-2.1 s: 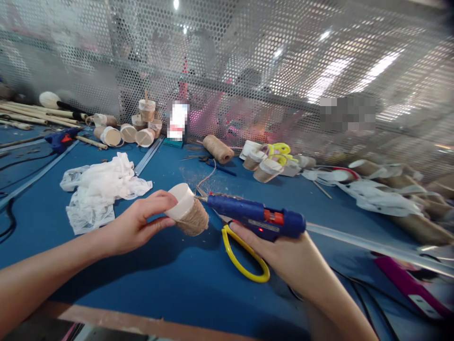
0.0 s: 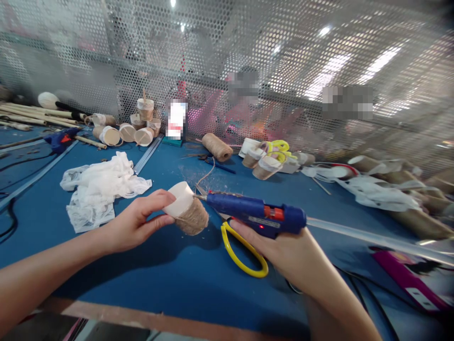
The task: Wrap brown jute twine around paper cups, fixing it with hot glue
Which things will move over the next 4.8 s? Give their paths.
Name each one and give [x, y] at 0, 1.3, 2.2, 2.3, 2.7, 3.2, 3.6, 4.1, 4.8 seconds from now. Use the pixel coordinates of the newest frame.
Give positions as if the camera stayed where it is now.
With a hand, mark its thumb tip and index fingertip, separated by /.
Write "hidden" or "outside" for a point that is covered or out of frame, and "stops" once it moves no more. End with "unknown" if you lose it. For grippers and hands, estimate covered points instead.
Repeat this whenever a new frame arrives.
twine-wrapped paper cup: [187, 208] [178, 191] [171, 183] [174, 189] [178, 196] [182, 221] [185, 229] [187, 231] [188, 244]
blue hot glue gun: [256, 213] [246, 187] [246, 194] stops
brown jute twine strand: [204, 176] [204, 176] [204, 176] [204, 176] [202, 197] [197, 215] [197, 214] [202, 212] [206, 211]
left hand: [171, 216]/[179, 218] [165, 198]/[166, 199] [159, 192]/[160, 196] [160, 195]/[162, 198] [164, 200]/[167, 203] [172, 221]/[171, 228] [174, 230]/[178, 232] [173, 232]/[177, 239] [171, 240]/[189, 236]
right hand: [230, 222]/[226, 216] [244, 189]/[245, 191] [174, 206]/[184, 179] [177, 212]/[185, 192] [200, 192]/[210, 199] [196, 217]/[197, 225] [198, 215]/[200, 223] [203, 213]/[205, 220] [202, 218]/[188, 204]

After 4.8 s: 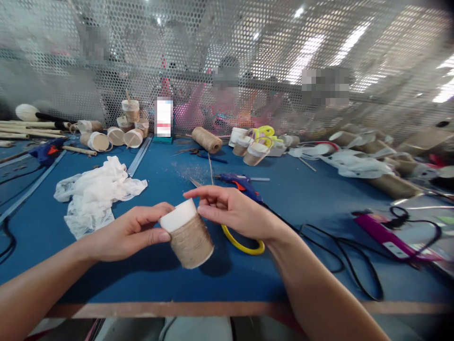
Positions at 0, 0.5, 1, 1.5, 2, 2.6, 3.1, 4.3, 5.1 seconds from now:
twine-wrapped paper cup: [187, 234] [188, 244] [186, 237] [184, 238] [182, 239] [180, 238] [181, 234] [180, 222] [178, 221]
brown jute twine strand: [201, 202] [207, 195] [209, 193] [209, 192] [208, 192] [204, 203] [210, 199] [196, 209] [194, 214]
left hand: [171, 233]/[187, 227] [169, 239]/[187, 233] [170, 238]/[176, 227] [184, 241]/[178, 237] [183, 235]/[177, 234] [179, 233]/[172, 231] [181, 229]/[171, 229] [178, 223]/[173, 223] [175, 220]/[173, 221]
right hand: [197, 208]/[183, 198] [196, 218]/[190, 211] [196, 219]/[196, 213] [189, 222]/[187, 218] [188, 222]/[184, 220] [213, 194]/[204, 195] [232, 189]/[225, 191] [196, 213]/[193, 208] [196, 214]/[200, 220]

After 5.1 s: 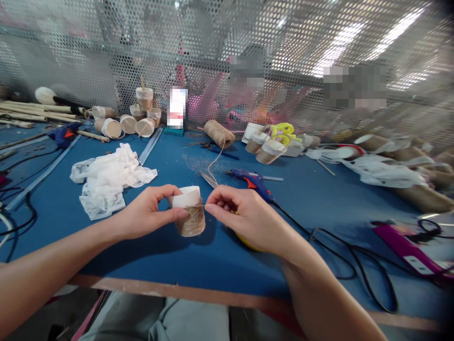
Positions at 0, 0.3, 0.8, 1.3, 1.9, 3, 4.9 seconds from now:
twine-wrapped paper cup: [189, 211] [188, 203] [184, 188] [186, 191] stops
blue hot glue gun: [250, 178] [250, 178] [250, 178] [246, 183] [239, 194] [242, 196] hidden
brown jute twine strand: [205, 206] [203, 216] [213, 215] stops
left hand: [187, 210]/[184, 211] [183, 205]/[182, 206] [177, 197]/[176, 196] [180, 198]/[178, 197] [182, 195]/[179, 198] [182, 197]/[179, 198] [183, 200]/[179, 200]
right hand: [208, 206]/[211, 212] [205, 216]/[204, 223] [242, 171]/[242, 179] unknown

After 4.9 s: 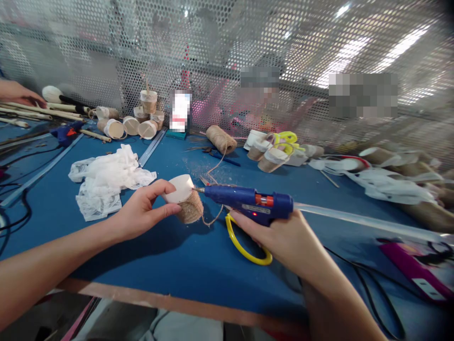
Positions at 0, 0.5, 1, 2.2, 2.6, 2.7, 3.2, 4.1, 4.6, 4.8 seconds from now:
blue hot glue gun: hidden hidden [250, 204] [246, 209] [249, 203] [249, 201] [254, 193] [264, 177] [265, 181] [260, 185]
left hand: [180, 204]/[176, 205] [180, 205]/[177, 205] [180, 206]/[177, 205] [180, 205]/[178, 204] [179, 206]/[176, 206] [179, 206]/[176, 206] [179, 206]/[176, 207] [179, 207]/[178, 205] [173, 196]/[174, 193] [173, 196]/[173, 193]

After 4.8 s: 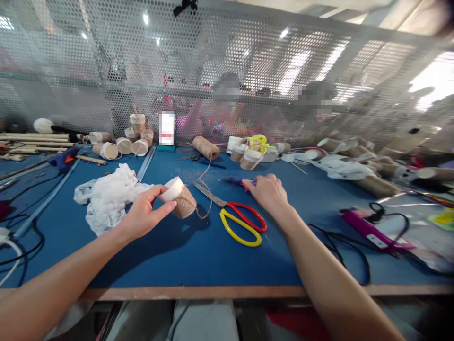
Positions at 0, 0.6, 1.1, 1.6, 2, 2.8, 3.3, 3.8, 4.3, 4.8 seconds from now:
twine-wrapped paper cup: [179, 198] [182, 206] [186, 212] [188, 217] [188, 224] [186, 229] [184, 218] [186, 227] [185, 228] [185, 221]
brown jute twine strand: [204, 216] [192, 204] [197, 203] [199, 203] [200, 206] [199, 213] [196, 214] [197, 213] [197, 214] [196, 210]
left hand: [174, 202]/[174, 199] [178, 209]/[177, 209] [181, 215]/[181, 214] [183, 218]/[179, 219] [180, 223]/[177, 221] [184, 235]/[185, 225] [193, 224]/[186, 227] [187, 221]/[185, 220] [188, 230]/[186, 225] [188, 223]/[186, 224]
right hand: [240, 180]/[242, 180] [194, 206]/[197, 210] [198, 203]/[200, 207] [200, 204]/[203, 208] [199, 208]/[192, 199] [195, 220]/[198, 218] [193, 218]/[194, 219] [194, 216]/[189, 213] [192, 220]/[194, 220] [191, 216]/[192, 217]

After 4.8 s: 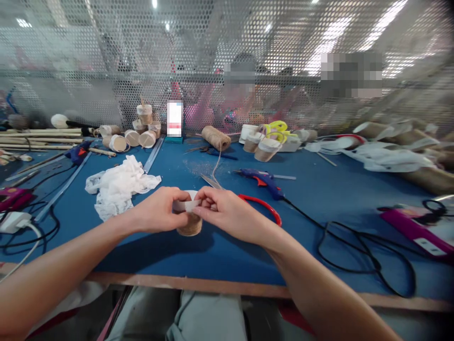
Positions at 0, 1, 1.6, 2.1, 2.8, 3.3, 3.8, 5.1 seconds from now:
twine-wrapped paper cup: [189, 213] [187, 193] [187, 194] [184, 193] [184, 192] [186, 194] stops
blue hot glue gun: [260, 177] [259, 177] [252, 180] [241, 199] [240, 202] [246, 195] [248, 196] [248, 190]
brown jute twine strand: [200, 203] [214, 205] stops
left hand: [191, 216]/[190, 216] [181, 205]/[183, 209] [182, 198]/[184, 199] [182, 197]/[184, 199] [182, 197]/[183, 199] [184, 199]/[186, 200] stops
right hand: [195, 209]/[196, 209] [261, 174]/[261, 169] [230, 192]/[225, 193] [225, 206]/[225, 207] [224, 207]/[229, 210] [227, 202]/[231, 205] [231, 207]/[231, 208] [231, 201]/[250, 217]

